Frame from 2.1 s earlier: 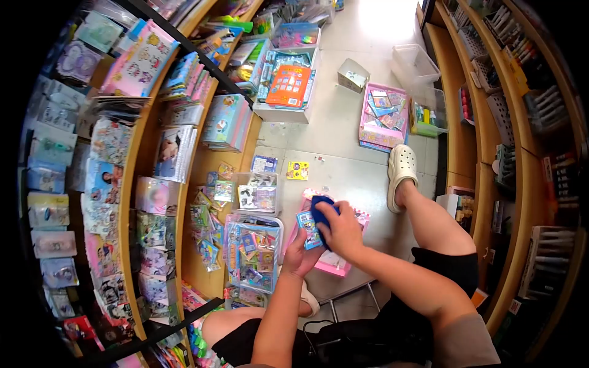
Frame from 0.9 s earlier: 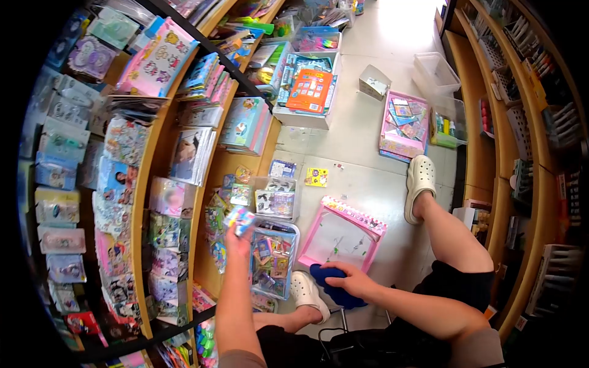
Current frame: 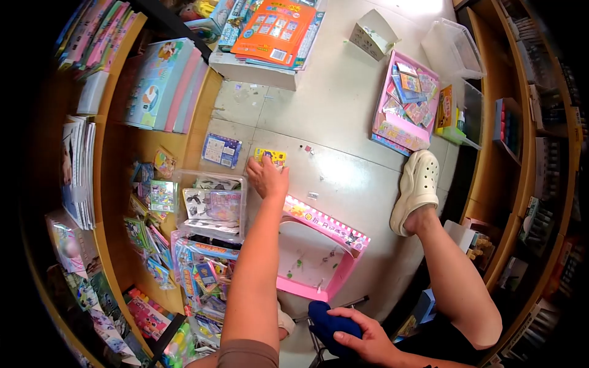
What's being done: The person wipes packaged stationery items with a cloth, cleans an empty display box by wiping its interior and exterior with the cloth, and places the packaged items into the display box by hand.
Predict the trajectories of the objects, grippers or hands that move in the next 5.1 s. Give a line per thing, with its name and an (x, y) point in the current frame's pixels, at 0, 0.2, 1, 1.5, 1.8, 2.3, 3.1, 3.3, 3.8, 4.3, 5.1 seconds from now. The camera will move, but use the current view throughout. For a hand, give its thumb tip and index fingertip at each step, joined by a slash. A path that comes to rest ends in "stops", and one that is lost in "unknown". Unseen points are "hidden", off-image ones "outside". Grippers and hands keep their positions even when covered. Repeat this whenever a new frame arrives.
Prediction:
blue cloth: (333, 328) (338, 327) (349, 355) outside outside outside (321, 352) (321, 353) (315, 361) outside (361, 335)
yellow sticker pack: (271, 158) (272, 160) (305, 302) outside (301, 361) (265, 367) (206, 294) stops
left hand: (284, 168)/(268, 160) (285, 169)/(266, 160) (305, 351)/(319, 322) outside outside outside (229, 327)/(241, 322) (292, 356)/(295, 348) outside/(300, 360) outside/(352, 361) (225, 209)/(207, 199)
right hand: (335, 337)/(332, 315) (338, 334)/(336, 311) (345, 359)/(354, 342) outside outside outside (312, 352)/(314, 340) (312, 349)/(315, 335) (328, 353)/(333, 337) (364, 351)/(351, 345) (393, 304)/(367, 302)

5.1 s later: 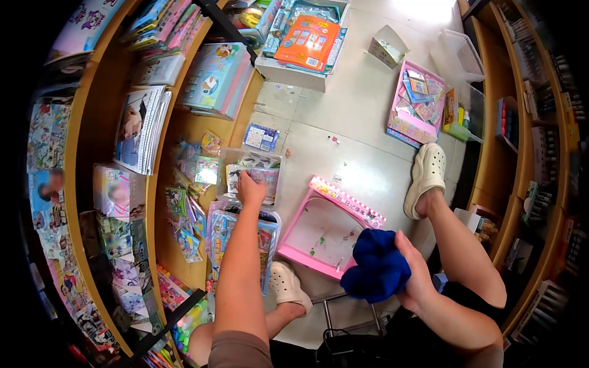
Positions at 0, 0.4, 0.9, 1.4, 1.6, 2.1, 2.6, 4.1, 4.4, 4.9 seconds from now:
blue cloth: (375, 266) (368, 271) (366, 271) (359, 281) (348, 289) (328, 319) (326, 299) (315, 283) (342, 259) (327, 289)
purple sticker packs: (263, 183) (265, 183) (276, 188) (260, 193) (262, 229) (299, 316) (295, 269) (296, 275) (304, 269) (278, 272)
small clear bin of stickers: (251, 178) (251, 178) (264, 183) stops
left hand: (262, 183)/(248, 174) (267, 183)/(251, 173) (274, 188)/(256, 174) (240, 202)/(240, 197) (238, 244)/(237, 244) (211, 342)/(284, 266) (240, 280)/(297, 228) (267, 252)/(317, 248) (276, 257)/(307, 243) (250, 261)/(277, 251)
right hand: (400, 232)/(380, 236) (392, 241)/(372, 243) (388, 241)/(371, 244) (379, 252)/(362, 249) (361, 266)/(351, 260) (318, 312)/(315, 295) (321, 285)/(331, 267) (322, 292)/(306, 278) (341, 262)/(344, 233) (323, 290)/(320, 261)

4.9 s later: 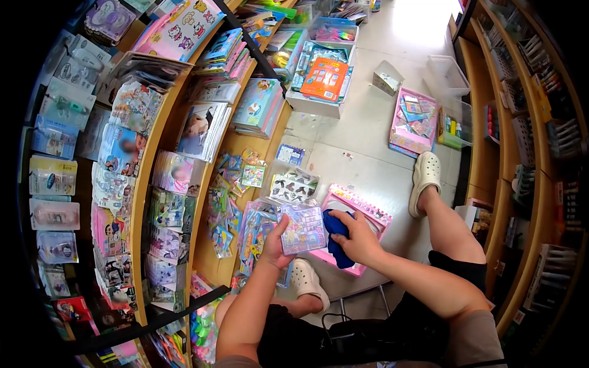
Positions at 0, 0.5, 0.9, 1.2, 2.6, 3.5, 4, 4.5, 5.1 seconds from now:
blue cloth: (339, 236) (322, 247) (324, 248) (329, 248) (329, 249) (282, 208) (260, 211) (243, 217) (253, 194)
purple sticker packs: (303, 229) (260, 228) (260, 248) (268, 245) hidden hidden hidden hidden hidden
pink display box: (350, 230) (350, 230) (350, 230) (350, 230) (350, 230) (347, 232) (367, 210) (373, 199) (396, 100)
left hand: (284, 215)/(303, 213) (247, 224)/(255, 221) (250, 245)/(247, 242) (279, 259)/(271, 255) (319, 235)/(322, 228) (257, 195)/(270, 190) (229, 202)/(244, 195) (210, 210)/(222, 198) (221, 185)/(236, 176)
right hand: (336, 237)/(333, 213) (321, 249)/(315, 227) (323, 250)/(317, 227) (327, 248)/(321, 226) (338, 217)/(334, 221) (377, 227)/(382, 214) (402, 221)/(415, 210) (408, 218)/(411, 219) (427, 134)/(430, 130)

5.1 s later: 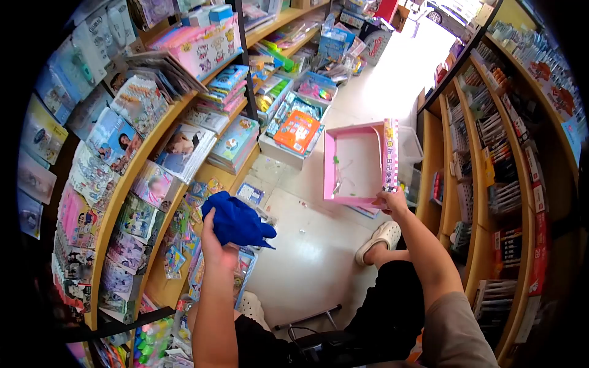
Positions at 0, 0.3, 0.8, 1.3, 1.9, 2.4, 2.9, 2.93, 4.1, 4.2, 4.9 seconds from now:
blue cloth: (237, 222) (246, 234) (344, 228) (389, 218) (377, 205) (375, 204) (376, 198) (376, 196) (405, 226) (404, 225) (374, 270)
pink display box: (360, 165) (379, 147) (417, 143) (404, 128) (359, 122) (361, 123) (380, 118) (381, 117) (393, 147) (391, 143) (343, 221)
left hand: (211, 208)/(224, 203) (222, 221)/(233, 217) (331, 207)/(339, 207) (391, 212)/(375, 213) (384, 207)/(365, 205) (382, 205)/(364, 203) (380, 199)/(362, 194) (380, 197)/(362, 192) (404, 222)/(393, 210) (403, 222)/(392, 212) (391, 272)/(384, 264)
right hand: (380, 194)/(382, 192) (399, 175)/(400, 175) (425, 173)/(428, 174) (404, 156)/(410, 153) (370, 147)/(380, 137) (375, 144)/(382, 135) (382, 143)/(384, 141) (384, 144)/(385, 142) (414, 186)/(404, 185) (414, 181)/(403, 180) (373, 220)/(378, 213)

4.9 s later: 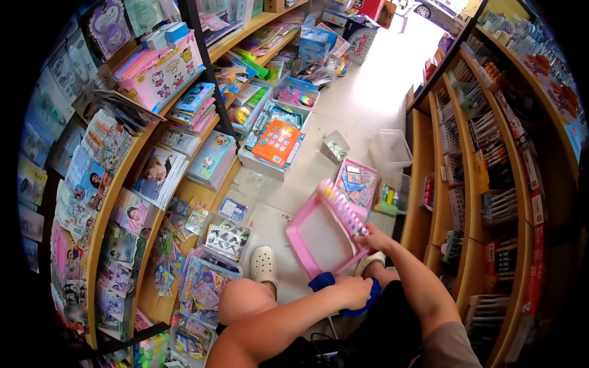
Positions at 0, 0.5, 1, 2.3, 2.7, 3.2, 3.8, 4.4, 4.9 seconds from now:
blue cloth: (352, 294) (365, 282) (351, 225) (400, 257) (410, 245) (394, 216) (362, 252) (356, 249) (355, 258)
pink display box: (327, 235) (324, 260) stops
left hand: (369, 296)/(363, 288) (372, 278)/(365, 270) (336, 202)/(335, 203) (389, 271)/(385, 245) (397, 263)/(396, 265) (330, 212)/(335, 206) (339, 240)/(347, 239) (351, 248)/(366, 246) (342, 237)/(359, 241)
right hand: (353, 238)/(360, 229) (350, 243)/(351, 241) (373, 240)/(356, 242) (410, 235)/(401, 228) (428, 215)/(430, 201) (441, 203)/(444, 199) (398, 211)/(397, 208) (358, 217)/(351, 209) (354, 240)/(356, 227)

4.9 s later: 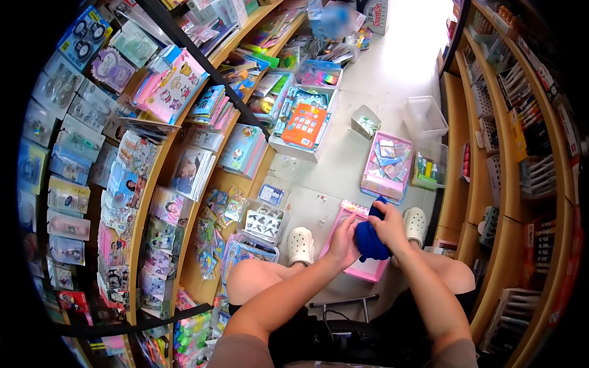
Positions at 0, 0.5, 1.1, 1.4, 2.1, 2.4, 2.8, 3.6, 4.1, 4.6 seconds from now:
blue cloth: (370, 237) (387, 234) (385, 225) (388, 227) (404, 208) (414, 196) (412, 198) (379, 221) (373, 247) (376, 268)
pink display box: (357, 243) (357, 243) (363, 239) (361, 239) (360, 184) (380, 175) (413, 205) (415, 211) (406, 190) (391, 176)
left hand: (353, 215)/(372, 219) (324, 224)/(320, 225) (339, 242)/(329, 237) (338, 240)/(331, 236) (325, 200)/(318, 188) (345, 204)/(332, 186) (364, 211)/(358, 192) (362, 210)/(361, 195) (339, 195)/(346, 192) (342, 194)/(330, 180)
right hand: (370, 218)/(374, 203) (386, 215)/(379, 200) (382, 216)/(375, 201) (383, 216)/(376, 202) (413, 184)/(406, 172) (428, 174)/(424, 162) (422, 178)/(425, 167) (377, 204)/(375, 182) (362, 231)/(355, 212) (362, 247)/(347, 237)

